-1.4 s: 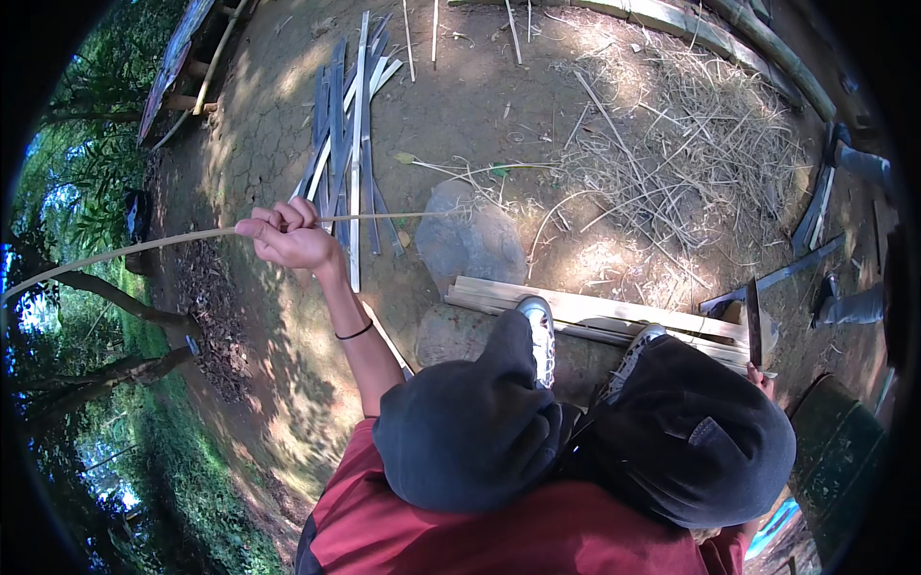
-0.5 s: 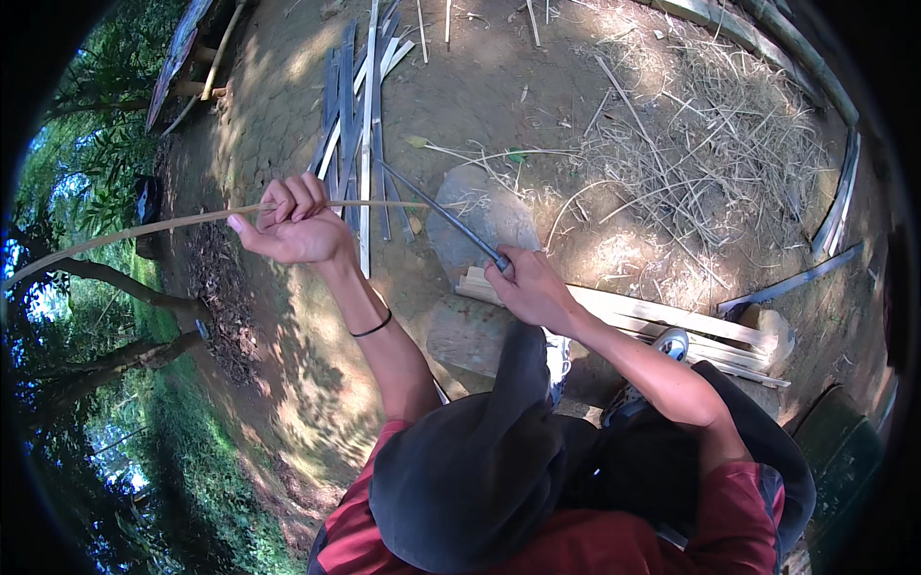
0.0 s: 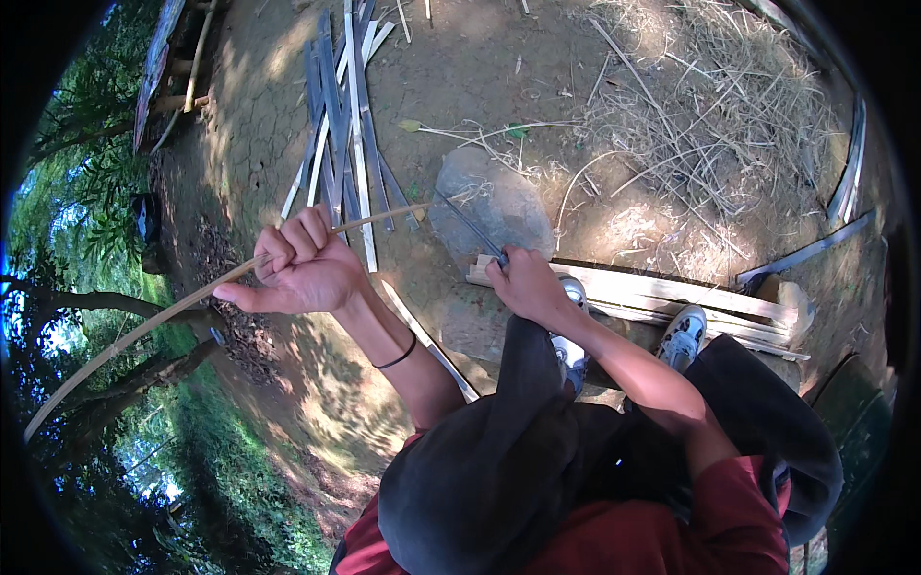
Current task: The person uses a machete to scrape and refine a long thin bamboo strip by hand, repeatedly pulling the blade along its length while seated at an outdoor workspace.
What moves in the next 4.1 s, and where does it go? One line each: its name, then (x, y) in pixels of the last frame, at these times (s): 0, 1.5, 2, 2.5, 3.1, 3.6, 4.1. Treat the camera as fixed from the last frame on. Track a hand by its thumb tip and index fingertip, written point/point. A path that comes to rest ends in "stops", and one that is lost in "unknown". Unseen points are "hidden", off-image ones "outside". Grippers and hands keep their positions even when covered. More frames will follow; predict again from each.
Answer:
long thin bamboo strip: (245, 267) (266, 275) (261, 277) (255, 278) stops
machete with reddish wooden handle: (481, 234) (401, 231) (433, 223) (476, 228) (480, 221) (489, 234) (487, 220)
left hand: (215, 307)/(283, 268) (224, 328)/(291, 273) (223, 328)/(285, 276) (218, 325)/(279, 277) (219, 324)/(280, 278) (211, 331)/(269, 283) (215, 332)/(273, 281)
right hand: (489, 265)/(503, 267) (445, 273)/(465, 278) (463, 265)/(481, 274) (487, 253)/(503, 260) (492, 256)/(510, 261) (506, 263)/(523, 267) (500, 250)/(518, 254)

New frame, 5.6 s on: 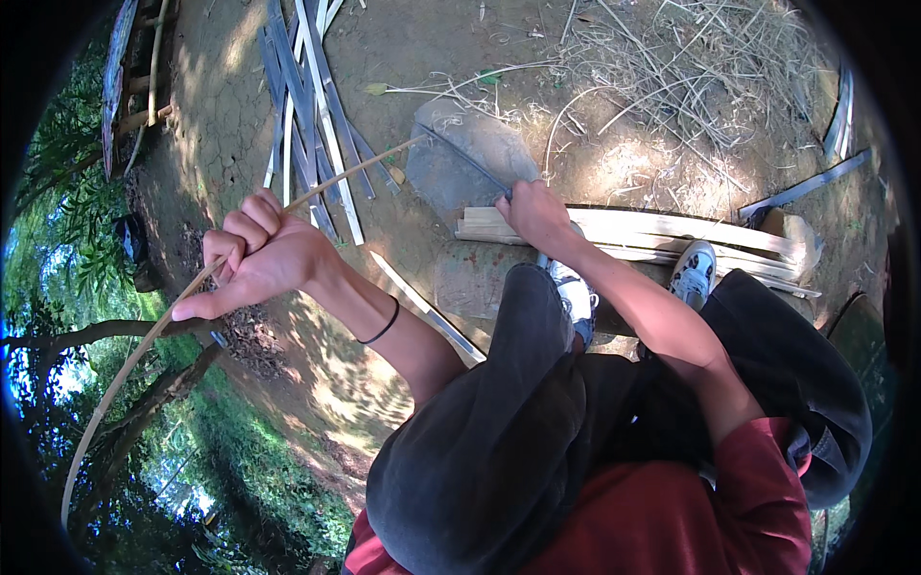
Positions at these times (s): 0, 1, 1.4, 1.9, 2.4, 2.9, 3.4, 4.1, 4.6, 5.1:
long thin bamboo strip: (213, 266) (235, 256) (236, 252) (240, 246) (235, 257) (232, 251) (213, 244) (226, 246) (228, 256) (231, 257)
machete with reddish wooden handle: (478, 167) (451, 188) (440, 188) (404, 180) (391, 178) (436, 173) (408, 172) (387, 173) (422, 185) (423, 181)
left hand: (179, 334)/(238, 267) (176, 324)/(236, 278) (172, 318)/(239, 273) (169, 314)/(238, 267) (180, 319)/(247, 269) (177, 313)/(250, 264) (164, 298)/(238, 252) (182, 298)/(244, 250) (191, 315)/(246, 261) (192, 309)/(253, 260)
right hand: (503, 202)/(520, 204) (471, 219)/(490, 223) (457, 217)/(475, 223) (437, 223)/(456, 227) (434, 220)/(454, 224) (444, 208)/(462, 217) (427, 213)/(446, 231) (436, 231)/(457, 241) (444, 233)/(464, 239) (450, 231)/(471, 236)

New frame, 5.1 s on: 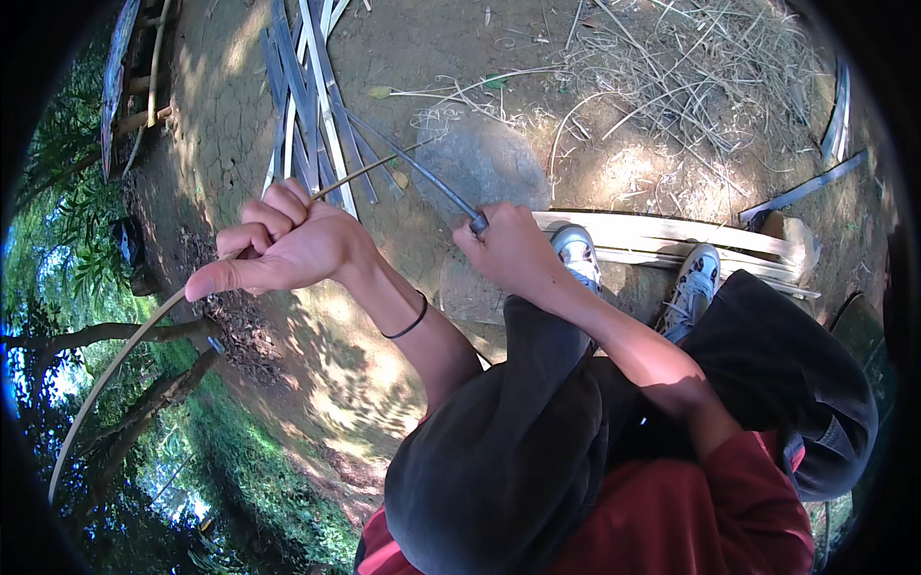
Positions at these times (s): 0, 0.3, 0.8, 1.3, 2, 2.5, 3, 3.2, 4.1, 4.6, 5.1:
long thin bamboo strip: (237, 253) (234, 253) (236, 244) (242, 237) (242, 233) (240, 227) (143, 182) (145, 40) hidden (752, 1) (699, 46)
machete with reddish wooden handle: (435, 180) (450, 179) (440, 181) (461, 179) (481, 178) (476, 179) (545, 73) outside hidden hidden (669, 88)
left hand: (195, 309)/(261, 258) (188, 306)/(256, 258) (190, 303)/(261, 253) (187, 304)/(260, 252) (185, 291)/(258, 241) (183, 278)/(264, 233) (150, 193)/(232, 186) (142, 58)/(229, 81) outside/(715, 64) (719, 48)/(715, 88) (672, 81)/(659, 113)
right hand: (462, 231)/(483, 237) (472, 226)/(492, 237) (476, 235)/(495, 244) (479, 230)/(496, 237) (486, 212)/(505, 220) (492, 207)/(512, 215) (570, 101)/(592, 122) (654, 20)/(679, 45) unknown

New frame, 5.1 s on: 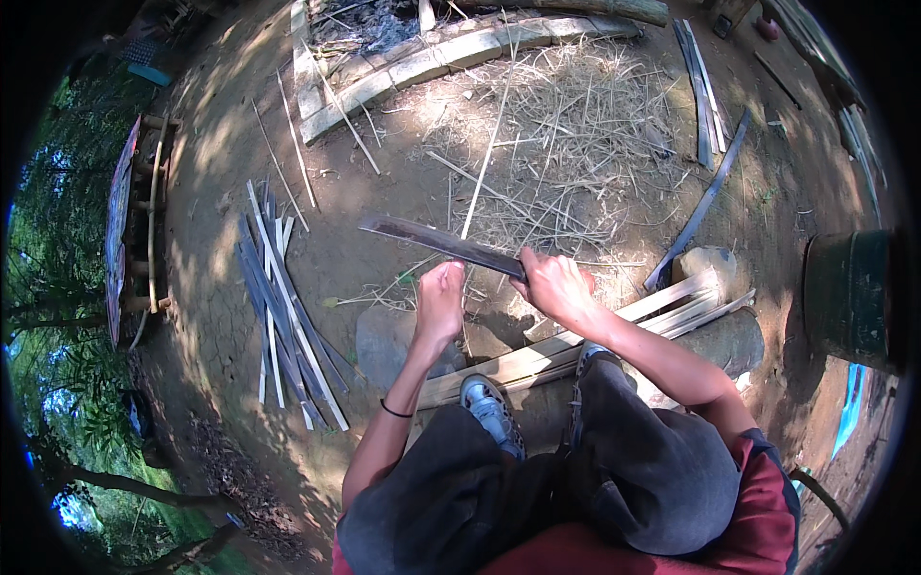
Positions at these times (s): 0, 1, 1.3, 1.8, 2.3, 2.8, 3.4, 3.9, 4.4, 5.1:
long thin bamboo strip: (471, 216) (500, 235) (496, 234) (521, 238) (508, 214) (516, 266) (504, 219) (490, 231) (490, 249) (500, 241)
machete with reddish wooden handle: (475, 254) (527, 201) (520, 209) (562, 176) (533, 241) (583, 176) (533, 252) (519, 264) (542, 210) (591, 154)
left hand: (459, 257)/(460, 284) (477, 286)/(474, 310) (481, 285)/(477, 311) (493, 295)/(487, 325) (485, 283)/(485, 318) (492, 311)/(485, 339) (486, 290)/(489, 317) (477, 284)/(484, 311) (477, 297)/(482, 320) (474, 301)/(476, 325)
right hand: (516, 281)/(533, 265) (555, 248)/(574, 242) (556, 249)/(573, 242) (593, 218)/(607, 212) (578, 274)/(591, 260) (605, 214)/(618, 210) (581, 285)/(595, 273) (566, 290)/(579, 273) (577, 247)/(593, 242) (604, 192)/(618, 192)

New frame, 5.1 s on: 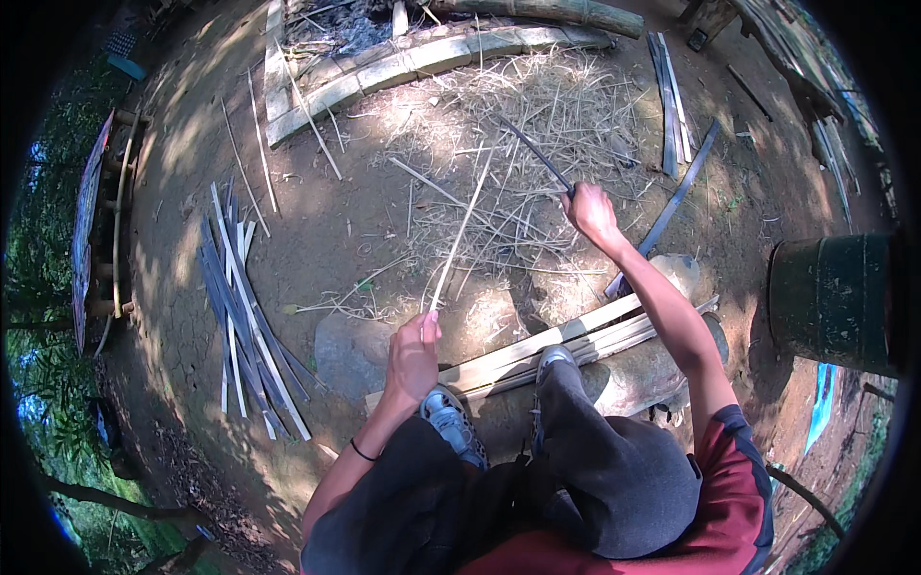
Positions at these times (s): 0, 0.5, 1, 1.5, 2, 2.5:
long thin bamboo strip: (453, 252) (433, 162) (363, 115) (382, 78) (436, 44) (509, 30)
machete with reddish wooden handle: (547, 162) (686, 268) (710, 349) (693, 353) (737, 360) (737, 360)
left hand: (428, 313)/(430, 337) (382, 271)/(385, 290) (306, 231)/(314, 254) (302, 211)/(310, 239) (349, 175)/(345, 206) (350, 196)/(345, 218)
right hand: (561, 200)/(575, 200) (675, 292)/(679, 309) (692, 364)/(689, 382) (677, 365)/(684, 378) (695, 216)/(693, 208) (543, 6)/(532, 21)

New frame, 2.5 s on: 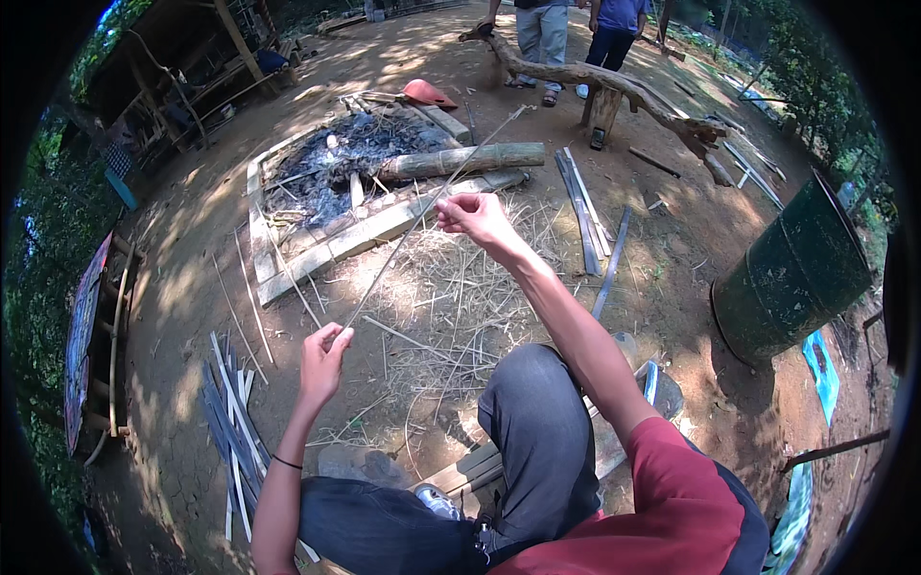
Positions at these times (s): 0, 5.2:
long thin bamboo strip: (417, 223) (439, 188)
right hand: (432, 203)/(430, 211) (416, 261)/(419, 264)

